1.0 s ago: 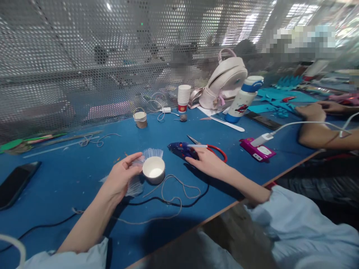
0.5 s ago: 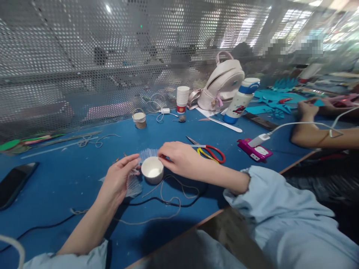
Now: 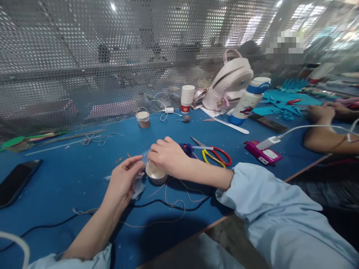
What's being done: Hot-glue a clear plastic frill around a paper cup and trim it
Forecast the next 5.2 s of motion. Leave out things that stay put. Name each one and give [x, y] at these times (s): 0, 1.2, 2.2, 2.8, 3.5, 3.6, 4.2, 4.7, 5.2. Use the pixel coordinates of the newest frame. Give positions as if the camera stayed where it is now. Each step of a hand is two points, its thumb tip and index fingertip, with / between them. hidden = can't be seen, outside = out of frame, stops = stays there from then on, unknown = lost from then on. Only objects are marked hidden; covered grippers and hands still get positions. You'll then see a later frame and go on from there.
clear pleated plastic frill: [141, 172] [142, 169] [144, 163] stops
left hand: [149, 162]/[141, 157] [149, 163]/[142, 159] [150, 163]/[144, 163] [149, 163]/[144, 162] [148, 162]/[144, 162] [149, 162]/[144, 162] [150, 163]/[146, 162] [149, 162]/[147, 161] [152, 161]/[151, 161]
right hand: [150, 158]/[152, 158] [150, 158]/[154, 160] [157, 156]/[159, 156] [160, 158]/[161, 157] [153, 159]/[156, 157] [153, 158]/[156, 157] [155, 156]/[159, 158] stops

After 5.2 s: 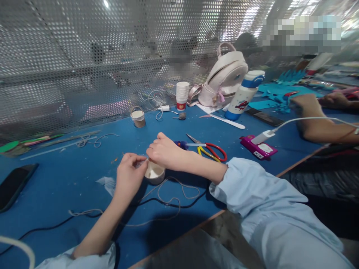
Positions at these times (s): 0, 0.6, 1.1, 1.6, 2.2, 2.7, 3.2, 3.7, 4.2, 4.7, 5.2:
left hand: [147, 160]/[147, 160] [146, 161]/[147, 162] [148, 158]/[147, 162] [148, 159]/[147, 162] [148, 160]/[146, 164] [147, 160]/[145, 161] [147, 159]/[145, 163] [149, 161]/[144, 160] [146, 157]/[142, 159] [140, 158]/[137, 150] [151, 156]/[148, 156]
right hand: [151, 155]/[154, 156] [153, 154]/[152, 154] [152, 156]/[152, 154] [152, 155]/[151, 154] [156, 158]/[152, 155] [154, 174]/[152, 162] [146, 177]/[149, 159] [161, 165]/[155, 159] [170, 152]/[170, 157] [188, 162]/[183, 165] [176, 156]/[184, 158]

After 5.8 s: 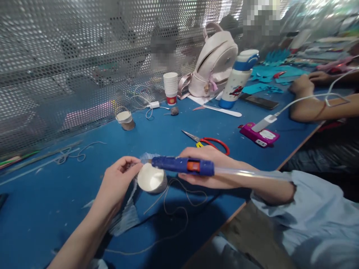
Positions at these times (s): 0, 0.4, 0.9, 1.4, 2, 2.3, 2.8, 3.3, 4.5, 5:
clear pleated plastic frill: [134, 187] [134, 187] [135, 187] [136, 187] [136, 187] [136, 187] [136, 187] [136, 187] [148, 157] [147, 157]
blue hot glue gun: [181, 165] [168, 189] [162, 191] [164, 190] [163, 189] [163, 189] [163, 189] [178, 190] [189, 172] [191, 173]
left hand: [144, 163]/[139, 162] [144, 163]/[141, 162] [144, 164]/[146, 162] [145, 164]/[146, 162] [147, 165]/[146, 162] [147, 165]/[146, 163] [146, 165]/[146, 163] [146, 166]/[146, 164] [142, 168]/[142, 167] [144, 168]/[140, 167]
right hand: [182, 176]/[179, 168] [178, 184]/[177, 179] [173, 175]/[171, 178] [172, 175]/[171, 176] [173, 175]/[175, 178] [173, 175]/[174, 179] [171, 173]/[174, 177] [184, 182]/[187, 181] [192, 173]/[187, 169] [194, 173]/[188, 170]

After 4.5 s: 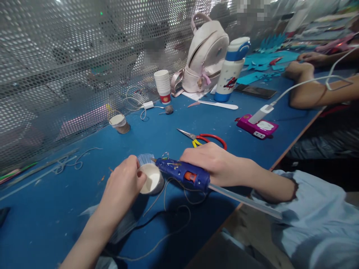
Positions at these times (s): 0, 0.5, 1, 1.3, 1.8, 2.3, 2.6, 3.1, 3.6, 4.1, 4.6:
short paper cup: [151, 179] [149, 179] [148, 178] [147, 178] [148, 179] [149, 180] [148, 180] [147, 191] stops
clear pleated plastic frill: [143, 160] [142, 160] [129, 197] [128, 198] [128, 176] [127, 184] [127, 184] [137, 170] [131, 176] [124, 179] [119, 185]
blue hot glue gun: [182, 173] [183, 175] [183, 177] [183, 177] [184, 178] [183, 137] [174, 131] [169, 146] [156, 173] [154, 170] [156, 167]
left hand: [138, 171]/[137, 171] [140, 171]/[136, 171] [140, 168]/[134, 170] [144, 168]/[135, 172] [144, 178]/[135, 163] [136, 219]/[131, 200] [155, 206]/[151, 187] [133, 186]/[137, 178] [142, 174]/[141, 172] [122, 185]/[116, 191] [124, 177]/[118, 191]
right hand: [186, 174]/[182, 169] [188, 173]/[183, 170] [187, 175]/[183, 171] [187, 176]/[183, 172] [189, 176]/[185, 172] [179, 149]/[183, 147] [169, 145]/[177, 150] [166, 160]/[172, 157] [150, 190]/[152, 182] [149, 183]/[151, 177] [151, 179]/[152, 174]

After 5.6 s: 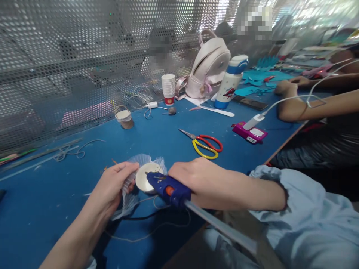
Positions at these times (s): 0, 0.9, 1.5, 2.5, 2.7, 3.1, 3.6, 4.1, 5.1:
short paper cup: [148, 178] [149, 176] [150, 176] [150, 175] [149, 176] [150, 175] [155, 176] stops
clear pleated plastic frill: [129, 179] [130, 179] [131, 179] [131, 178] [131, 179] [131, 179] [137, 178] [138, 176] [141, 167]
blue hot glue gun: [169, 189] [159, 191] [158, 191] [157, 192] [157, 192] [168, 195] [173, 145] [167, 137] [167, 137]
right hand: [178, 188]/[176, 186] [172, 178]/[171, 185] [176, 180]/[173, 186] [172, 181]/[170, 186] [176, 182]/[172, 187] [178, 196]/[176, 194] [169, 149]/[175, 154] [188, 158]/[191, 159] [157, 163]/[155, 164]

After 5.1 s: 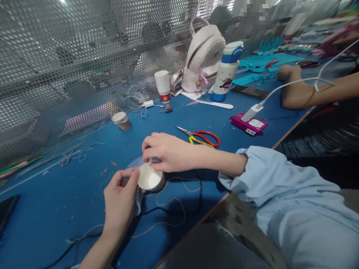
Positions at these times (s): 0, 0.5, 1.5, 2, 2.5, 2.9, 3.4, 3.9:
left hand: [140, 169]/[136, 172] [141, 165]/[139, 169] [141, 169]/[139, 175] [142, 171]/[140, 175] [143, 170]/[139, 179] [142, 172]/[138, 179] [142, 171]/[139, 179] [142, 169]/[138, 173]
right hand: [152, 163]/[149, 164] [172, 137]/[169, 138] [150, 165]/[146, 165] [150, 163]/[148, 167] [150, 168]/[150, 169] [150, 165]/[149, 168] [145, 167]/[146, 169] [148, 168]/[147, 164]

